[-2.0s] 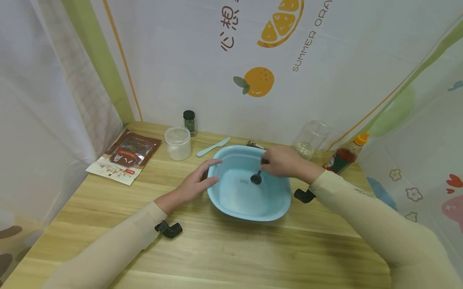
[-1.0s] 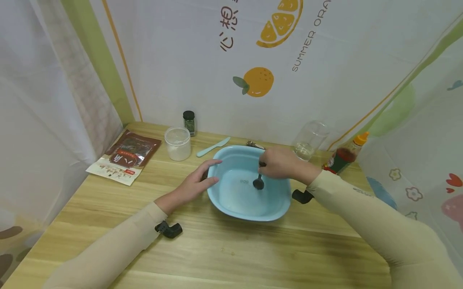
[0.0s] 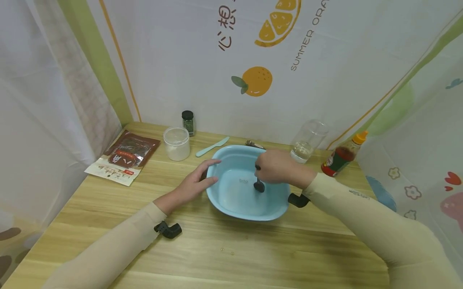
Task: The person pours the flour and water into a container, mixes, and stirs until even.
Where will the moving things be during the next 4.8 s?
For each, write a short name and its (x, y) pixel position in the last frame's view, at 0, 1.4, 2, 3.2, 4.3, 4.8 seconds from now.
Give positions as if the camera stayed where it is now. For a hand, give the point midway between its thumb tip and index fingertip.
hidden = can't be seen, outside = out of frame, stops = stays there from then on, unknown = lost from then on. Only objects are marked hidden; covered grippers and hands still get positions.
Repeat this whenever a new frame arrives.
small dark spoon: (258, 182) (234, 193) (254, 171) (250, 189) (245, 185) (240, 187)
right hand: (260, 175) (240, 185) (259, 167) (251, 180) (248, 177) (244, 178)

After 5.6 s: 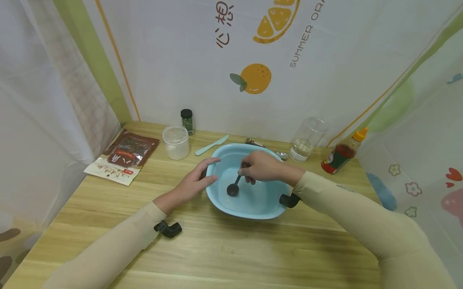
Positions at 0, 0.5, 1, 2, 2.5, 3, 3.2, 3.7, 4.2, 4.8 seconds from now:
small dark spoon: (236, 184) (233, 186) (230, 191) (242, 179) (245, 175) (246, 176) (241, 182) (252, 180) (244, 184) (244, 178)
right hand: (241, 174) (238, 177) (234, 180) (246, 170) (248, 169) (249, 170) (246, 172) (255, 169) (249, 172) (250, 169)

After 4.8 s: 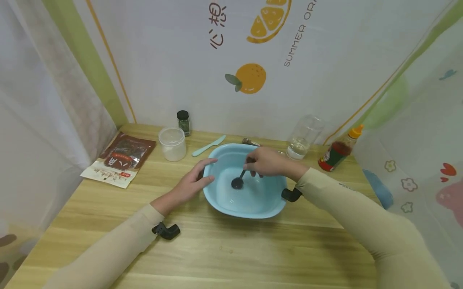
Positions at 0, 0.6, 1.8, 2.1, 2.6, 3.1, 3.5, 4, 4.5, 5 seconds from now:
small dark spoon: (241, 177) (249, 178) (240, 183) (258, 173) (236, 180) (261, 175) (240, 188) (249, 165) (247, 189) (254, 172)
right hand: (247, 169) (254, 170) (247, 175) (258, 169) (242, 173) (261, 169) (246, 180) (252, 163) (249, 179) (253, 168)

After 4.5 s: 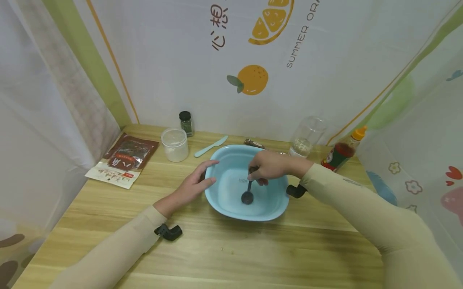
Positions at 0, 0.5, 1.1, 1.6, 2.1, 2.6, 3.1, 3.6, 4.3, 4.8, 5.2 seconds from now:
small dark spoon: (249, 190) (256, 173) (251, 194) (243, 190) (244, 176) (229, 177) (254, 169) (235, 179) (233, 173) (252, 176) (254, 175)
right hand: (251, 180) (255, 169) (253, 183) (248, 180) (248, 171) (235, 171) (257, 164) (241, 172) (239, 168) (255, 168) (255, 169)

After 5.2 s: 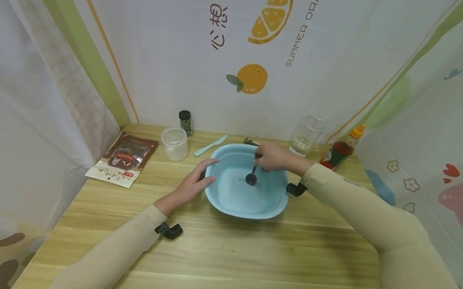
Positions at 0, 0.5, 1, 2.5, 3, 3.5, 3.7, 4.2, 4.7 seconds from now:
small dark spoon: (253, 173) (253, 180) (248, 188) (256, 169) (249, 175) (239, 185) (248, 180) (229, 182) (249, 168)
right hand: (255, 167) (254, 172) (250, 177) (258, 165) (253, 170) (246, 177) (250, 174) (235, 176) (252, 165)

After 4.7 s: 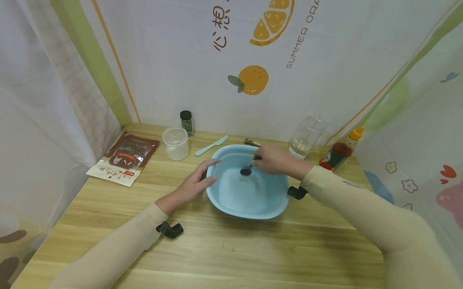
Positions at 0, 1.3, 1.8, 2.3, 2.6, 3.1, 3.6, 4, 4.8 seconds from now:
small dark spoon: (250, 168) (242, 169) (237, 174) (247, 169) (237, 177) (259, 183) (248, 168) (249, 185) (249, 187)
right hand: (253, 165) (246, 166) (242, 170) (248, 166) (242, 172) (260, 174) (253, 165) (253, 175) (253, 178)

